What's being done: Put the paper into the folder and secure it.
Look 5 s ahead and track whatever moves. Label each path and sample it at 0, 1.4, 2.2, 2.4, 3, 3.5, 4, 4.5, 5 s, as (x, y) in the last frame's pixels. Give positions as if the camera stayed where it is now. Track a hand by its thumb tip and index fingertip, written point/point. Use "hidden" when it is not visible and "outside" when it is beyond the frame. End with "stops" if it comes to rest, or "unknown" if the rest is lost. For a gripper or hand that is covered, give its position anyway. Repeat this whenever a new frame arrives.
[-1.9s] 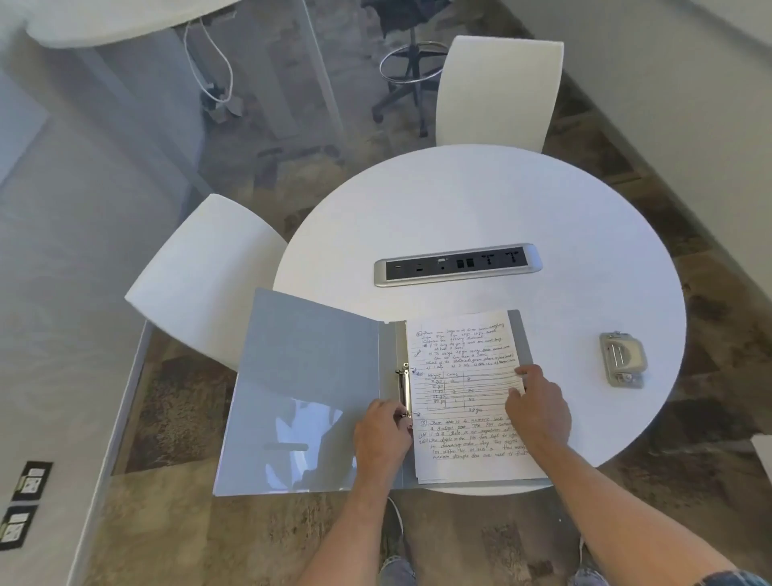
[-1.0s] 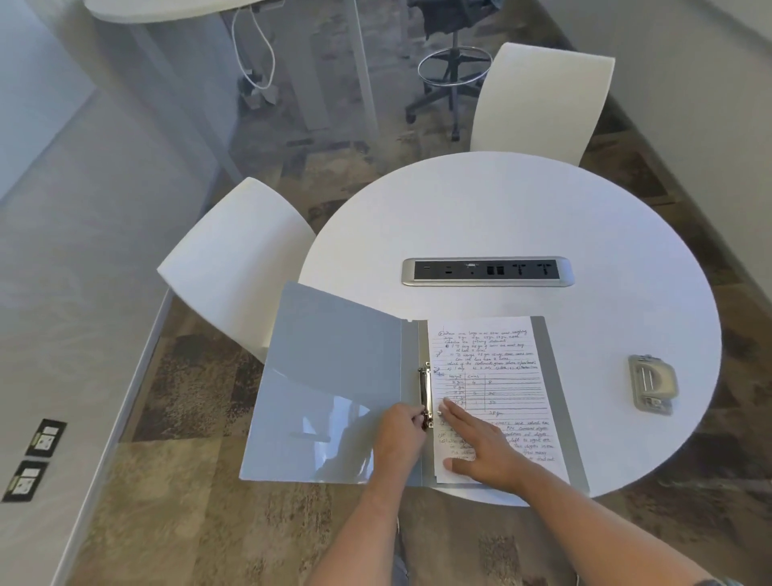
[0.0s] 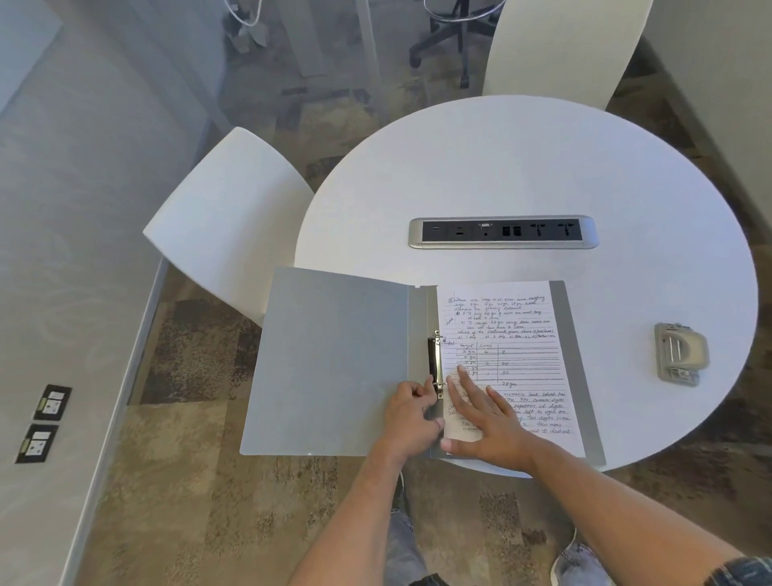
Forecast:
stack of handwritten sheets: (505, 366) (491, 370) (485, 366) (485, 368) (485, 367) (491, 360) (443, 369) stops
left hand: (444, 420)/(436, 392) (455, 414)/(436, 389) (496, 359)/(499, 362) (497, 359)/(502, 370) (500, 359)/(501, 368) (439, 340)/(441, 356) (309, 349)/(311, 364) (429, 339)/(431, 343) (466, 346)/(469, 347)
right hand: (441, 443)/(445, 378) (530, 392)/(547, 384) (503, 370)/(491, 347) (495, 382)/(493, 349) (498, 384)/(496, 355) (530, 367)/(527, 372) (557, 372)/(564, 396) (516, 354)/(517, 371) (478, 371)/(467, 350)

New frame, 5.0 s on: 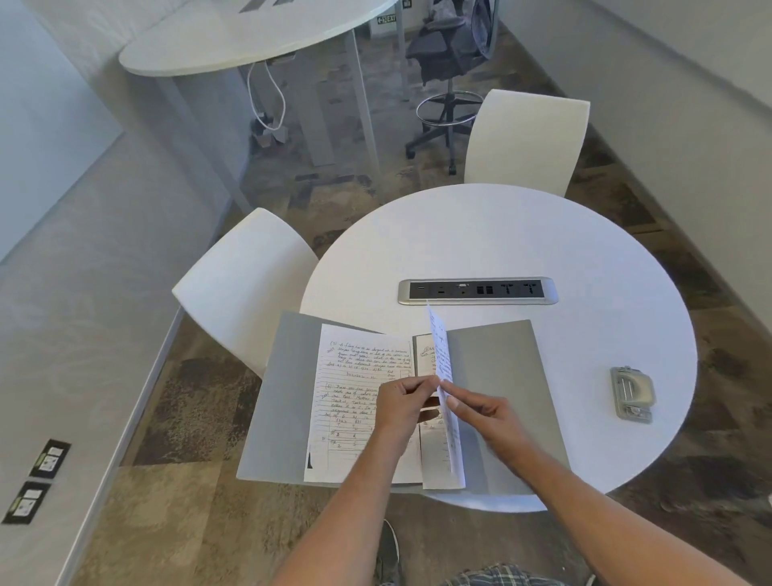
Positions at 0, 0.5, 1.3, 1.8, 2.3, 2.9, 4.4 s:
stack of handwritten sheets: (419, 402) (416, 403) (416, 405) (412, 403) (387, 400) (370, 399) (370, 407)
left hand: (439, 380)/(442, 381) (437, 379)/(442, 382) (302, 397)/(303, 386) (426, 385)/(419, 383) (412, 399)/(425, 385) (325, 389)/(326, 379) (331, 404)/(333, 407)
right hand: (448, 400)/(440, 384) (444, 411)/(442, 381) (493, 397)/(491, 401) (470, 394)/(468, 397) (433, 426)/(424, 398) (454, 489)/(436, 425) (436, 493)/(419, 437)

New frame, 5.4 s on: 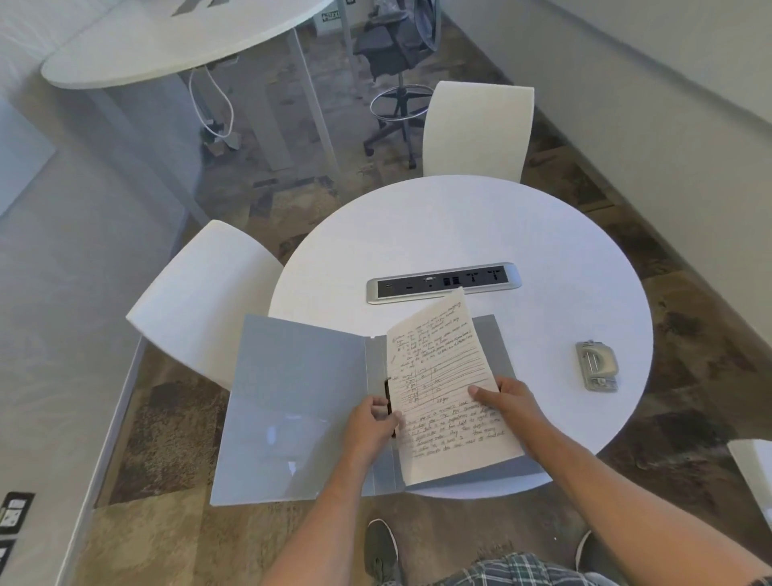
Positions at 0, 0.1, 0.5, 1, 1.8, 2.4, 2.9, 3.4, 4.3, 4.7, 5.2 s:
left hand: (401, 412)/(389, 406) (400, 416)/(388, 415) (408, 415)/(396, 423) (401, 424)/(400, 418) (396, 414)/(393, 419) (401, 406)/(389, 391) (403, 411)/(408, 405) (413, 422)/(410, 415) (401, 423)/(406, 434) stops
right hand: (469, 393)/(467, 393) (472, 391)/(471, 390) (491, 399)/(491, 405) (432, 439)/(417, 397) (435, 465)/(409, 420) (436, 463)/(410, 419) (431, 456)/(411, 403) (422, 446)/(413, 414) (410, 432)/(411, 397) (409, 432)/(411, 398) (413, 421)/(408, 394)

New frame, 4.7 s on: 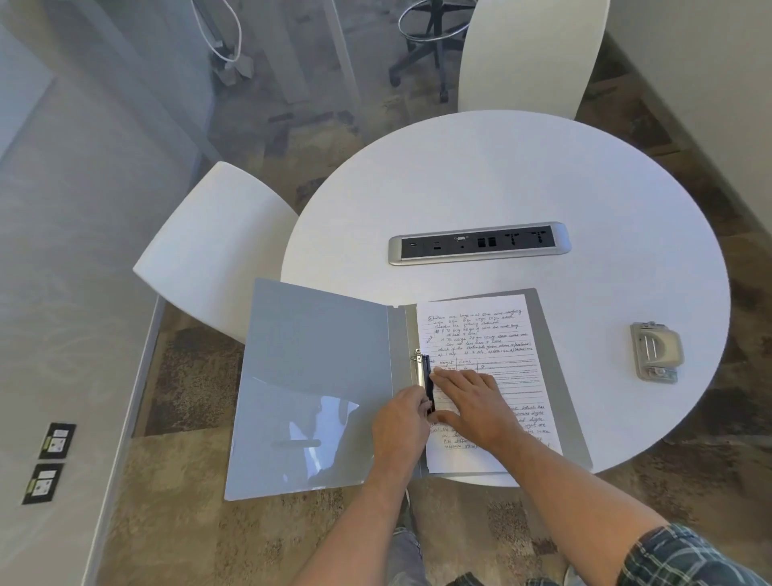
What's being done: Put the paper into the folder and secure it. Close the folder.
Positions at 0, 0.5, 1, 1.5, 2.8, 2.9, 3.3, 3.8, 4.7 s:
grey ring binder: (407, 389) (407, 389) (407, 388) (407, 388) (420, 410) (460, 416) (496, 384) stops
left hand: (421, 401)/(422, 415) (422, 400)/(423, 411) (424, 399)/(423, 410) (424, 401)/(425, 410) (355, 370)/(354, 358) (429, 381)/(405, 346) (488, 461)/(463, 389) (448, 468)/(465, 404) (471, 441)/(406, 382)
right hand: (431, 411)/(434, 373) (435, 400)/(431, 368) (434, 397)/(429, 364) (432, 398)/(429, 366) (477, 442)/(466, 398) (467, 426)/(467, 389) (551, 346)/(530, 356) (554, 415)/(565, 410) (504, 464)/(493, 395)

